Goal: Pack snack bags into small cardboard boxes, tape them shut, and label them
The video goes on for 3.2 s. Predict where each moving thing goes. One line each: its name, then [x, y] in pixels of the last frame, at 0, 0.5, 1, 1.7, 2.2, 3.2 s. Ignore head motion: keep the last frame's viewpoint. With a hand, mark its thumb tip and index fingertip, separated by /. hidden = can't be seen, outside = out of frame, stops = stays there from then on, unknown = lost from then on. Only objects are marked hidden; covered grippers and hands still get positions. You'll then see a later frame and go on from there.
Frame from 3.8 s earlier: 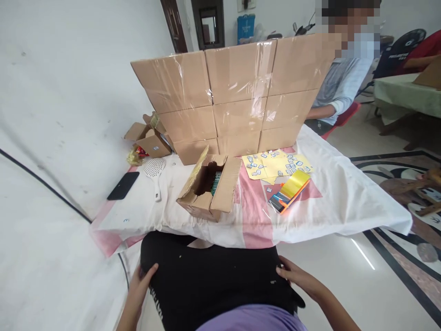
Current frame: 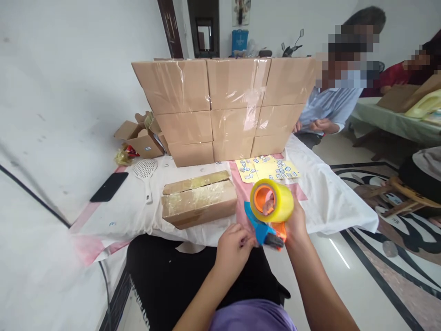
strip of clear tape: hidden [223, 201] [237, 192] [206, 217] [185, 216] [184, 262]
left hand: [240, 231]/[241, 242] [187, 188]/[188, 186] [180, 183]/[183, 181] [192, 217]/[198, 221] [89, 232]/[98, 238] [83, 295]/[115, 244]

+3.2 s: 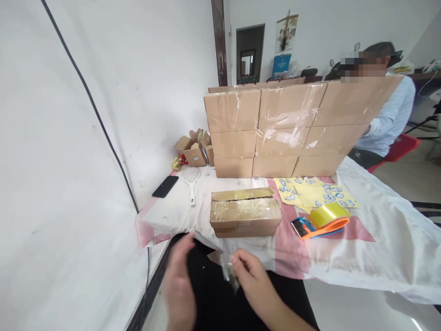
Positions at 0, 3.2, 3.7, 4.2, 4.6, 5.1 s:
orange and blue tape dispenser with yellow roll: [322, 222] [320, 222] [318, 223] [316, 225] [315, 226] [321, 233]
left hand: [165, 268]/[180, 234] [315, 232]/[312, 229] [322, 240]/[315, 242] [318, 258]/[306, 257] [309, 267]/[304, 266] [311, 261]/[312, 266]
right hand: [229, 256]/[237, 275] [343, 215]/[318, 217] unknown

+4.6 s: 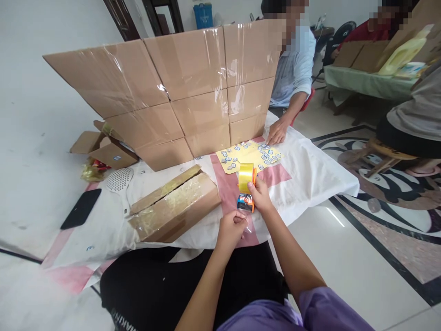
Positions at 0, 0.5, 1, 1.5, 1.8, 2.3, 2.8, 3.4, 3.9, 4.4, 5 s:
orange and blue tape dispenser with yellow roll: [247, 186] [253, 188] [256, 191] [256, 191] [253, 190] [256, 200] [262, 177] [266, 176] stops
strip of clear tape: hidden hidden hidden hidden hidden [236, 215] [220, 215] [203, 226] [162, 238] [130, 245] [141, 215]
left hand: [250, 220]/[246, 221] [250, 215]/[252, 218] [254, 220]/[258, 227] [250, 218]/[256, 220] [247, 216]/[254, 219] [229, 206]/[234, 210] [217, 210]/[219, 204] [192, 224]/[189, 209] [135, 230]/[99, 225] [115, 241]/[89, 230] [97, 251]/[101, 242]
right hand: [248, 180]/[248, 185] [267, 171]/[255, 178] [265, 177]/[258, 175] [264, 176]/[261, 175] [260, 175]/[258, 176] [266, 178]/[258, 189] [277, 162]/[263, 163] [224, 214]/[225, 199] [188, 239]/[172, 244] [143, 246]/[125, 256] [158, 191]/[165, 186]

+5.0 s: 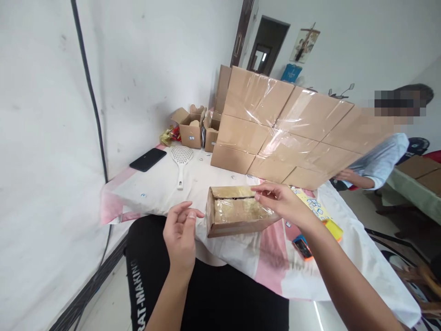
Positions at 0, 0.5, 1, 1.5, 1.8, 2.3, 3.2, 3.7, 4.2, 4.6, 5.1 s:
small cardboard box: [239, 210] [239, 210] [239, 210] [239, 210] [245, 202] [251, 204] [237, 202] [236, 203] [234, 209] [222, 215] [243, 202]
strip of clear tape: [230, 204] [252, 203] [248, 196] [251, 193] [260, 203] [253, 208] [246, 203] [243, 199] [243, 203] [231, 217] [251, 197]
left hand: [192, 212]/[191, 205] [247, 201]/[251, 200] [240, 182]/[243, 185] [251, 189]/[249, 192] [247, 193]/[250, 190] [246, 186]/[242, 188] [244, 195]/[237, 190] [242, 194]/[242, 194] [239, 223]/[243, 203] [216, 231]/[234, 219] [244, 209]/[246, 198]
right hand: [254, 194]/[250, 191] [255, 208]/[249, 210] [256, 199]/[252, 188] [270, 181]/[264, 183] [284, 206]/[283, 200] [277, 214]/[275, 214] [273, 215]/[271, 215] [275, 216]/[274, 217] [262, 231]/[272, 197] [251, 256]/[264, 197] [359, 209]/[350, 205]

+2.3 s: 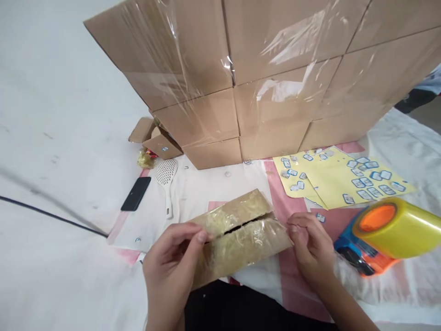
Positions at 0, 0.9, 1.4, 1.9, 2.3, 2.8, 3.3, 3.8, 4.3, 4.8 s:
small cardboard box: [233, 239] [222, 228] [221, 230] [225, 235] [205, 257] [230, 226] stops
strip of clear tape: [248, 230] [241, 217] [236, 213] [238, 219] [220, 252] [238, 217] stops
small white and blue label sticker: hidden hidden hidden hidden hidden outside [385, 177] outside [288, 232] [278, 234]
left hand: [203, 229]/[199, 232] [220, 228]/[211, 218] [214, 229]/[218, 224] [226, 268]/[224, 235] [197, 291]/[206, 280] [227, 246]/[228, 226] [227, 244]/[229, 225] [224, 247]/[228, 229] [217, 249]/[218, 233] [220, 252]/[221, 237]
right hand: [290, 226]/[287, 228] [284, 226]/[281, 228] [288, 225]/[286, 229] [264, 272]/[271, 205] [249, 330]/[246, 228] outside [382, 176]/[388, 177] outside [300, 243]/[291, 237] [291, 241]/[283, 239]

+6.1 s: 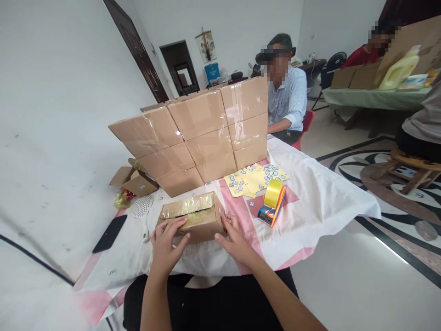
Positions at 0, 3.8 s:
small cardboard box: [191, 219] [276, 141]
right hand: [216, 234]/[221, 211] [285, 164]/[289, 166]

